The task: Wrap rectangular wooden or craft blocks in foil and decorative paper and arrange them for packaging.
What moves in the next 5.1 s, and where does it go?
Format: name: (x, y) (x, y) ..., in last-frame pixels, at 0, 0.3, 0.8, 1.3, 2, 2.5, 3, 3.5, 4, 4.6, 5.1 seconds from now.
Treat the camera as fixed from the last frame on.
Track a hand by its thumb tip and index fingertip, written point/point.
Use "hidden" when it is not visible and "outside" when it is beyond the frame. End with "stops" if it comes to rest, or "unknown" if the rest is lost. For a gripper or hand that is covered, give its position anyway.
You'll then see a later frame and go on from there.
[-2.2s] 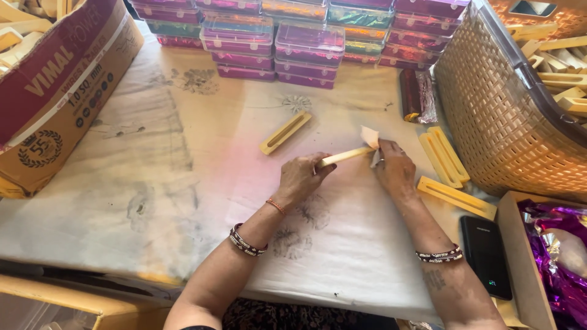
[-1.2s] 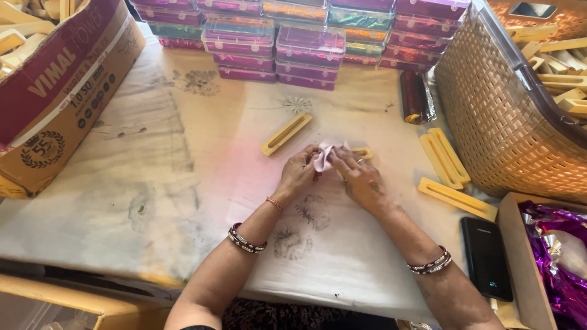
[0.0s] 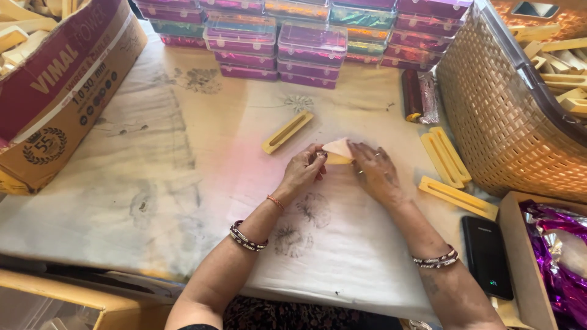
slotted wooden block: (343, 159) (346, 157) (342, 161) (337, 146) (326, 138) (323, 141) (323, 141) (306, 129) (289, 133) stops
slotted wooden block: (288, 132) (288, 132) (288, 132) (288, 132) (288, 132) (291, 134) (345, 150) (312, 137) (337, 143) (344, 167) (355, 160)
pale pink cloth: (338, 148) (357, 143) (342, 153) (372, 142) (369, 148) (367, 149) (372, 149) (369, 150) (372, 134) (352, 147) (327, 161)
left hand: (325, 156)/(327, 148) (329, 165)/(330, 151) (334, 170)/(332, 158) (324, 155)/(320, 148) (331, 174)/(325, 156) (285, 149)/(279, 129) (324, 168)/(329, 150) (289, 151)/(300, 136) (313, 157)/(316, 148) (335, 168)/(331, 147) (339, 174)/(333, 145)
right hand: (356, 163)/(351, 140) (376, 164)/(368, 138) (359, 163)/(350, 144) (388, 164)/(385, 142) (385, 159)/(380, 141) (385, 165)/(378, 141) (385, 163)/(378, 142) (384, 165)/(377, 141) (386, 144)/(387, 128) (367, 164)/(365, 143) (345, 172)/(340, 156)

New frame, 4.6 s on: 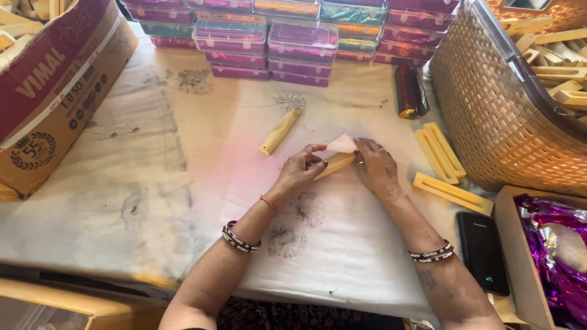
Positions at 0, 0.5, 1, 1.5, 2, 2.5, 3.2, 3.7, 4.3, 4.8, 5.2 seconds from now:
slotted wooden block: (335, 164) (346, 157) (337, 161) (333, 167) (339, 158) (338, 156) (339, 155) (344, 158) (339, 161) (342, 158) (347, 158)
pale pink cloth: (343, 144) (318, 158) (351, 141) (327, 154) (325, 153) (357, 137) (348, 141) (309, 167) (340, 142) (352, 138) (315, 158)
left hand: (326, 166)/(323, 145) (330, 171)/(324, 143) (327, 176)/(326, 147) (325, 177)/(322, 140) (329, 170)/(325, 161) (325, 162)/(326, 153) (322, 159)/(325, 146) (330, 175)/(317, 136) (332, 169)/(328, 158) (324, 158)/(326, 151) (326, 174)/(321, 152)
right hand: (358, 161)/(356, 140) (336, 169)/(331, 153) (372, 160)/(365, 139) (344, 171)/(339, 145) (341, 163)/(339, 148) (370, 152)/(372, 140) (362, 153)/(360, 144) (332, 178)/(315, 155) (355, 153)/(354, 143) (367, 151)/(367, 143) (331, 167)/(328, 154)

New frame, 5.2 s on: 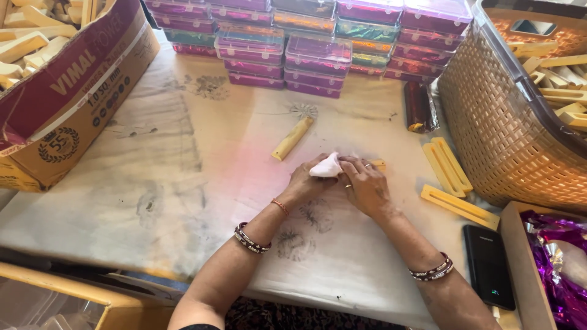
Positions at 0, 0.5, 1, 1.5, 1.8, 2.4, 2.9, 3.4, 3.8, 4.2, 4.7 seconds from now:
slotted wooden block: (293, 138) (293, 138) (293, 138) (293, 138) (296, 134) (333, 164) (354, 152) (337, 167) (337, 171) (338, 169) (342, 169)
slotted wooden block: (358, 168) (352, 171) (346, 164) (308, 135) (311, 144) (338, 172) (339, 169) (335, 171) (335, 175) (337, 174) (341, 173)
pale pink cloth: (327, 166) (369, 141) (359, 150) (387, 141) (377, 145) (388, 146) stops
left hand: (336, 182)/(331, 160) (335, 179)/(338, 167) (335, 172)/(331, 169) (296, 145)/(291, 142) (292, 154)/(292, 141) (318, 173)/(320, 155) (321, 175)/(323, 159) (322, 177)/(327, 137) (331, 179)/(327, 160) (332, 179)/(328, 164) (333, 176)/(336, 156)
right hand: (342, 175)/(340, 162) (377, 157)/(379, 148) (371, 164)/(372, 149) (394, 156)/(399, 149) (379, 159)/(386, 140) (352, 177)/(351, 156) (365, 161)/(366, 149) (354, 172)/(350, 160) (344, 184)/(340, 163) (343, 181)/(342, 162) (342, 181)/(346, 159)

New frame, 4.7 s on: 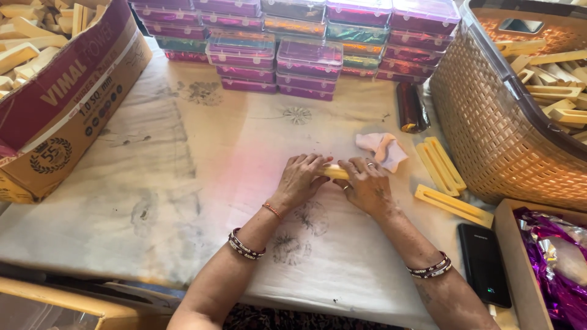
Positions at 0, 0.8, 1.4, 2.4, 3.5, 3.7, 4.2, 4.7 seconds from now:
magenta and silver foil sheet: hidden hidden hidden (549, 271) (547, 251) (541, 254) (538, 251) (484, 226)
smooth grey stone: (566, 259) (566, 259) (566, 259) (566, 259) (577, 248) stops
left hand: (327, 179)/(330, 159) (324, 177)/(331, 156) (322, 181)/(328, 163) (326, 176)/(327, 159) (547, 244)/(554, 230) (544, 249)/(548, 240) (522, 222)/(527, 217) (449, 176)/(452, 178)
right hand: (337, 183)/(340, 161) (340, 179)/(343, 158) (340, 181)/(343, 158) (578, 243)/(581, 233) (538, 252)/(570, 227) (541, 256)/(571, 228) (540, 249)/(574, 235) (543, 244)/(573, 228)

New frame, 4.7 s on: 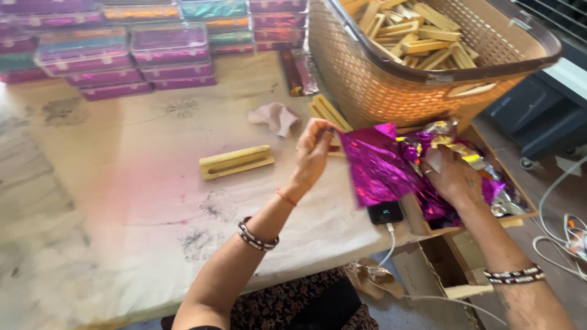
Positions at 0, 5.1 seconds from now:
magenta and silver foil sheet: (378, 165) (208, 126)
smooth grey stone: (437, 159) (401, 179)
left hand: (332, 130)/(335, 130) (302, 177)/(291, 152)
right hand: (423, 165)/(441, 145) (297, 156)/(293, 121)

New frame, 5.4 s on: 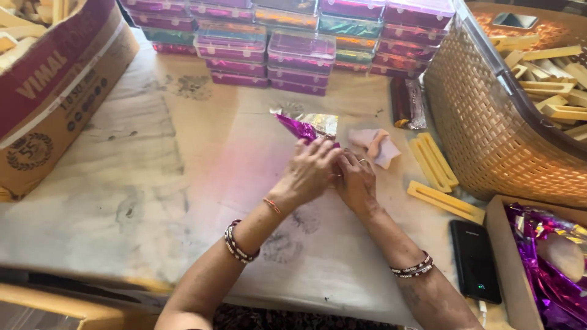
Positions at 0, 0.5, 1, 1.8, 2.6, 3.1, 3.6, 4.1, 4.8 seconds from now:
slotted wooden block: (325, 167) (325, 167) (318, 165) (367, 151) (372, 158) stops
slotted wooden block: (322, 178) (322, 178) (317, 180) (369, 163) (377, 178) stops
magenta and silver foil sheet: (306, 127) (299, 145) (288, 137) (311, 152) (305, 158) (306, 156) (297, 139) (316, 146) (326, 139)
left hand: (335, 176)/(341, 150) (306, 160)/(303, 152) (281, 144)/(280, 138) (305, 165)/(307, 161) (301, 163)/(306, 147) (300, 169)/(309, 153) (300, 156)/(304, 140) (307, 159)/(318, 143) (314, 174)/(314, 169)
right hand: (347, 165)/(343, 147) (322, 178)/(341, 139) (318, 188)/(333, 146) (367, 161)/(381, 140) (333, 182)/(322, 165) (337, 185)/(335, 144) (335, 169)/(339, 140) (336, 166)/(343, 145) (360, 162)/(351, 155)

